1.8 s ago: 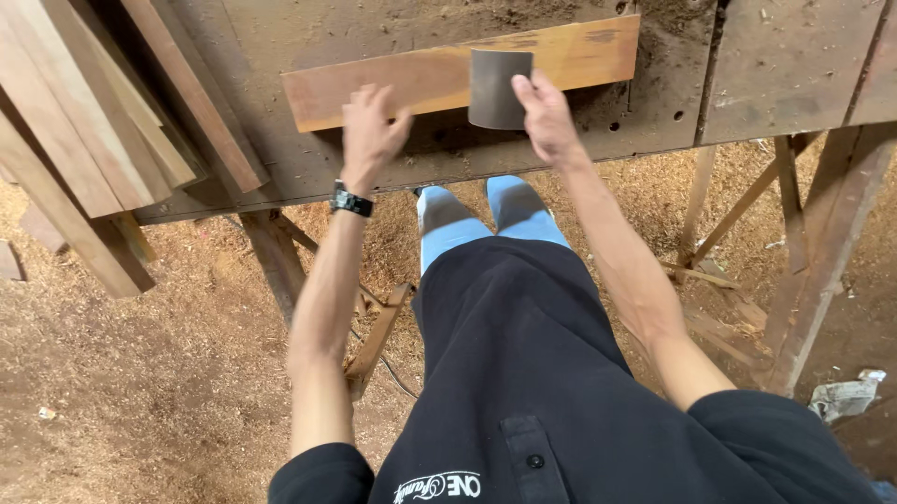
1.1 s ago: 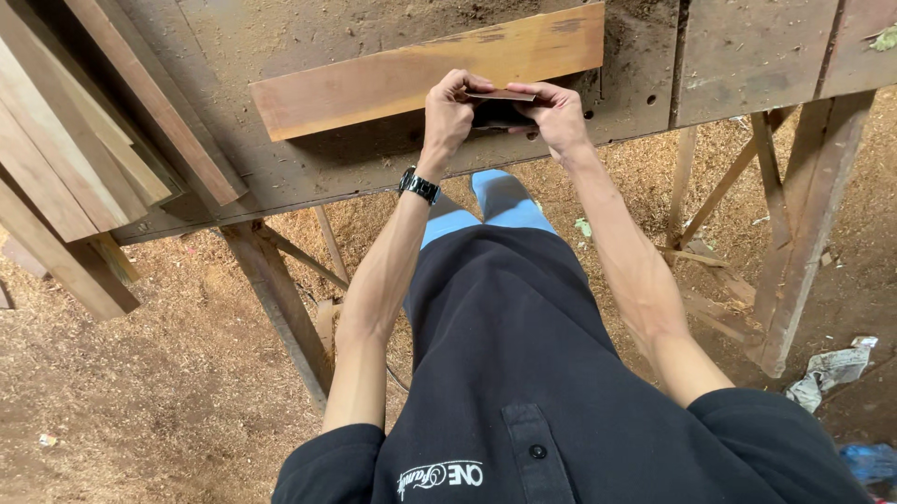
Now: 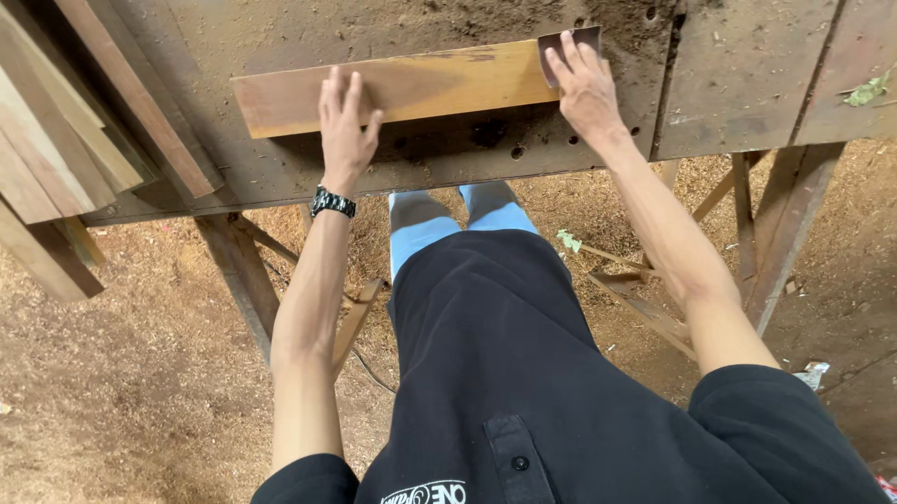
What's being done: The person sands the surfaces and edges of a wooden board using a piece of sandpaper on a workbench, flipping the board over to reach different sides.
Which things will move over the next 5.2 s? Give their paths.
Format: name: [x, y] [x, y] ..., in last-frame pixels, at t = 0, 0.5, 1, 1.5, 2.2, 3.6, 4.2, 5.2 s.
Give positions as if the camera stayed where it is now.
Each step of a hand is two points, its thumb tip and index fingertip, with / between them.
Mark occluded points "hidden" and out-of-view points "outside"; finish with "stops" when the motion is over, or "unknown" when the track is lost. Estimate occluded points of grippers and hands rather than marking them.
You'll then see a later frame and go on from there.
dark sandpaper piece: [568, 56] [461, 48] [532, 34] [589, 23] [577, 45] [570, 60] [565, 21] [435, 50]
left hand: [381, 113]/[355, 72] [383, 126]/[365, 76] [379, 135]/[366, 77] [377, 134]/[364, 79] [369, 129]/[357, 78] [383, 141]/[363, 79] [384, 139]/[359, 79] [377, 126]/[380, 75]
right hand: [569, 76]/[553, 51] [457, 79]/[449, 48] [511, 33]/[510, 39] [569, 33]/[570, 32] [552, 69]/[550, 41] [534, 74]/[551, 48] [533, 48]/[537, 23] [422, 76]/[422, 55]

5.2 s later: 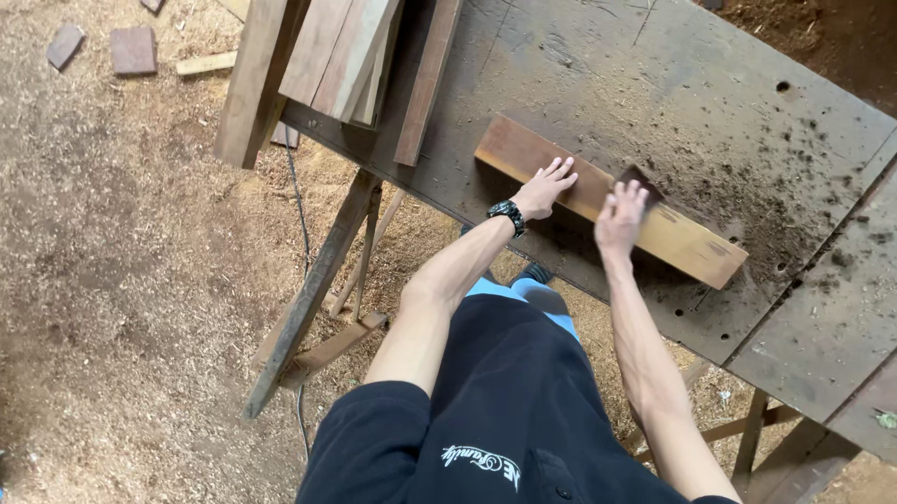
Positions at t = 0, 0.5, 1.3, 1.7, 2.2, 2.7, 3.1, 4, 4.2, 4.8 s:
orange-brown wooden board: [603, 197] [621, 169] [621, 169] [616, 175] [610, 165] [599, 159] [603, 167] [606, 180] stops
dark sandpaper piece: [638, 189] [716, 235] [725, 229] [598, 150] [595, 130] [639, 159] [525, 102] [557, 125] [636, 181] [523, 114]
left hand: [544, 202]/[577, 174] [572, 147]/[557, 55] [568, 170]/[559, 112] [526, 202]/[538, 169] [519, 205]/[536, 161] [517, 208]/[534, 161] [520, 213]/[530, 178] [520, 223]/[532, 178] [517, 220]/[534, 173] [523, 222]/[529, 186]
right hand: [618, 197]/[623, 185] [687, 228]/[703, 216] [696, 219]/[704, 212] [590, 170]/[589, 158] [575, 144]/[580, 132] [612, 174]/[619, 158] [517, 128]/[519, 111] [550, 153]/[549, 137] [613, 196]/[619, 179] [519, 142]/[518, 128]

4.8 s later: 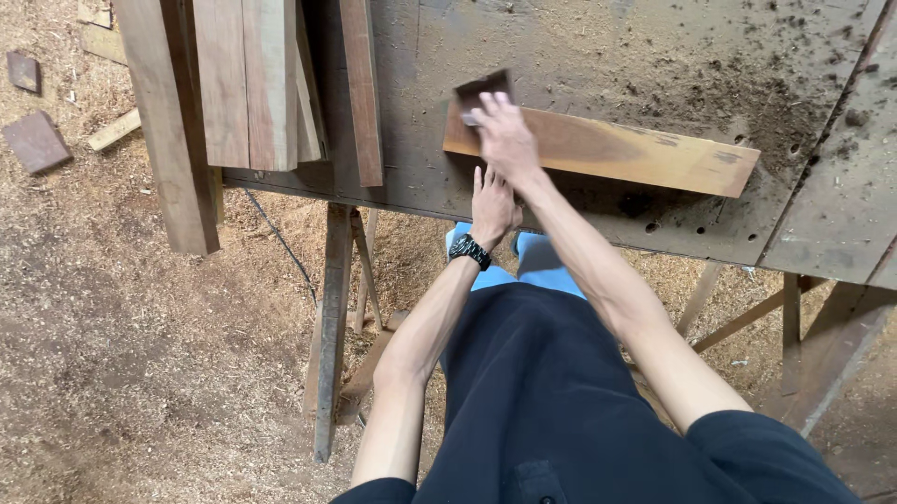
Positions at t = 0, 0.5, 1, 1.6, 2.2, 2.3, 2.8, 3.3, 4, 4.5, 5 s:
dark sandpaper piece: [482, 95] [546, 91] [581, 105] [500, 90] [446, 79] [447, 81] [626, 115] [449, 75] [498, 91] [647, 125] [691, 156]
left hand: [515, 206]/[509, 167] [513, 202]/[508, 157] [502, 199]/[503, 149] [507, 200]/[504, 150] [508, 198]/[501, 153] [506, 197]/[500, 148] [501, 195]/[502, 145] [502, 192]/[495, 149] [495, 199]/[493, 149] [493, 205]/[495, 151] [556, 175]/[550, 131]
right hand: [487, 127]/[481, 112] [529, 122]/[529, 102] [575, 123]/[570, 112] [513, 109]/[506, 99] [456, 90]/[453, 87] [461, 90]/[458, 86] [615, 117]/[616, 115] [458, 91]/[453, 85] [498, 110]/[496, 101] [633, 138]/[625, 137] [676, 181]/[672, 168]

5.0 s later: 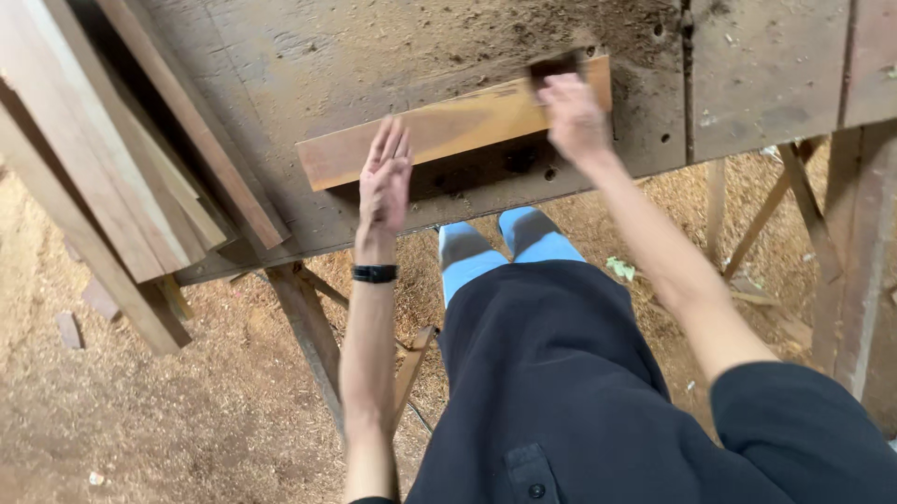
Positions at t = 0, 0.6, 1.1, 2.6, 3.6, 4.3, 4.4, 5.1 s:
dark sandpaper piece: [556, 74] [445, 76] [557, 69] [538, 68] [535, 63] [514, 64] [478, 75] [518, 75]
left hand: [405, 170]/[385, 130] [391, 178]/[351, 116] [378, 178]/[369, 151] [393, 188]/[379, 152] [386, 190]/[374, 149] [382, 194]/[369, 154] stops
right hand: [554, 106]/[545, 96] [458, 104]/[450, 91] [543, 94]/[540, 104] [543, 62]/[553, 68] [528, 59]/[542, 72] [509, 82]/[497, 73] [474, 95]/[462, 84] [493, 94]/[490, 91]

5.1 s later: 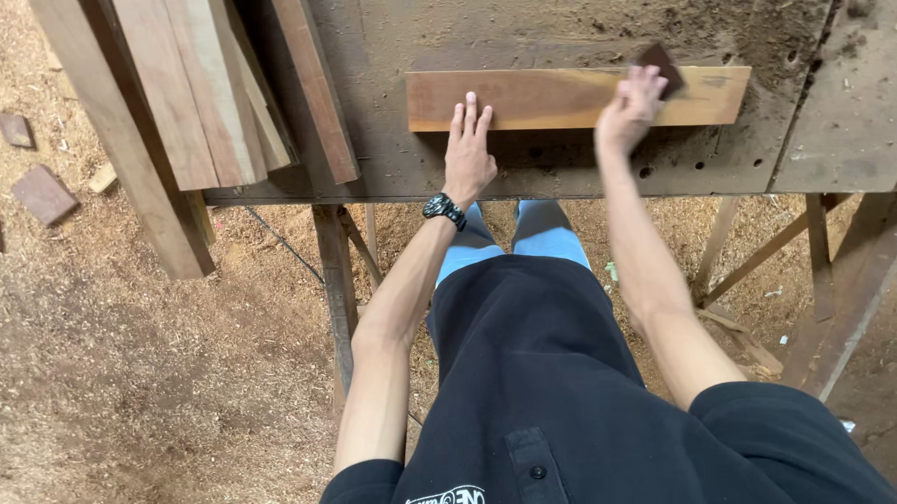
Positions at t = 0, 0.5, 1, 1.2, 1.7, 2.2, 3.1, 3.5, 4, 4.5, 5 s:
orange-brown wooden board: [576, 98] [574, 100] [569, 97] [570, 91] [565, 100] [566, 98] [581, 104] [571, 108] [572, 113] [589, 111] [589, 119]
dark sandpaper piece: [656, 73] [653, 59] [512, 65] [622, 46] [399, 80] [533, 51] [637, 88] [656, 110] [628, 120] [621, 122] [699, 104]
left hand: [481, 157]/[487, 107] [479, 156]/[486, 108] [477, 152]/[483, 104] [476, 151]/[484, 101] [486, 149]/[480, 111] [473, 161]/[476, 108] [527, 175]/[537, 162] [532, 146]/[527, 102] [520, 159]/[525, 106] [520, 145]/[526, 72] [522, 157]/[519, 91]
right hand: [622, 85]/[617, 81] [627, 81]/[623, 68] [513, 95]/[503, 81] [597, 73]/[593, 56] [411, 112]/[396, 98] [512, 80]/[507, 65] [599, 98]/[623, 78] [637, 124]/[643, 104] [619, 128]/[631, 99] [602, 133]/[627, 104] [677, 110]/[708, 87]

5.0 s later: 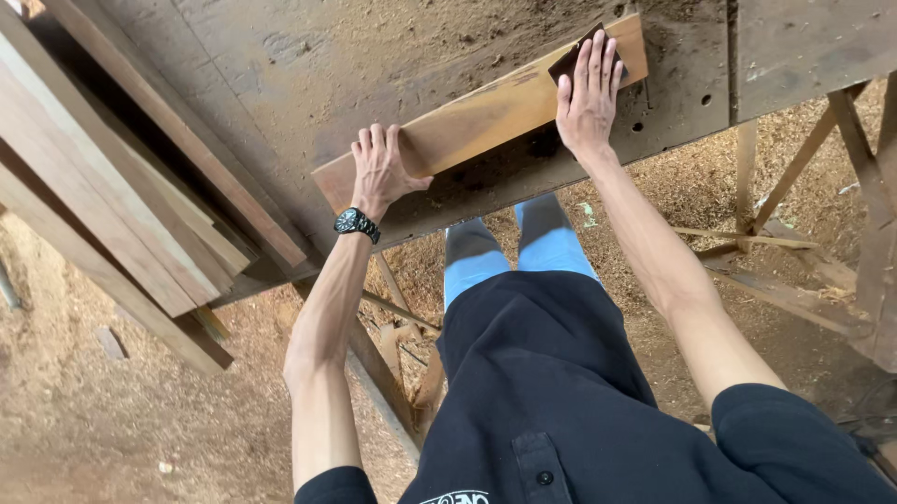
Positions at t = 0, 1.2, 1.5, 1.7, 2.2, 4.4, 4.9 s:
orange-brown wooden board: [484, 118] [445, 81] [445, 74] [449, 69] [454, 74] [450, 31] [455, 55]
dark sandpaper piece: [586, 62] [466, 58] [479, 25] [456, 62] [471, 91] hidden outside
left hand: [428, 181]/[392, 128] [460, 162]/[403, 160] [474, 154]/[419, 163] [457, 159]/[420, 153] [450, 169]/[423, 149] [448, 159]/[426, 145] [452, 165]/[430, 153]
right hand: [564, 77]/[589, 40] [501, 29]/[481, 30] outside/[490, 9] [459, 88]/[465, 85] [448, 136]/[447, 97] outside outside

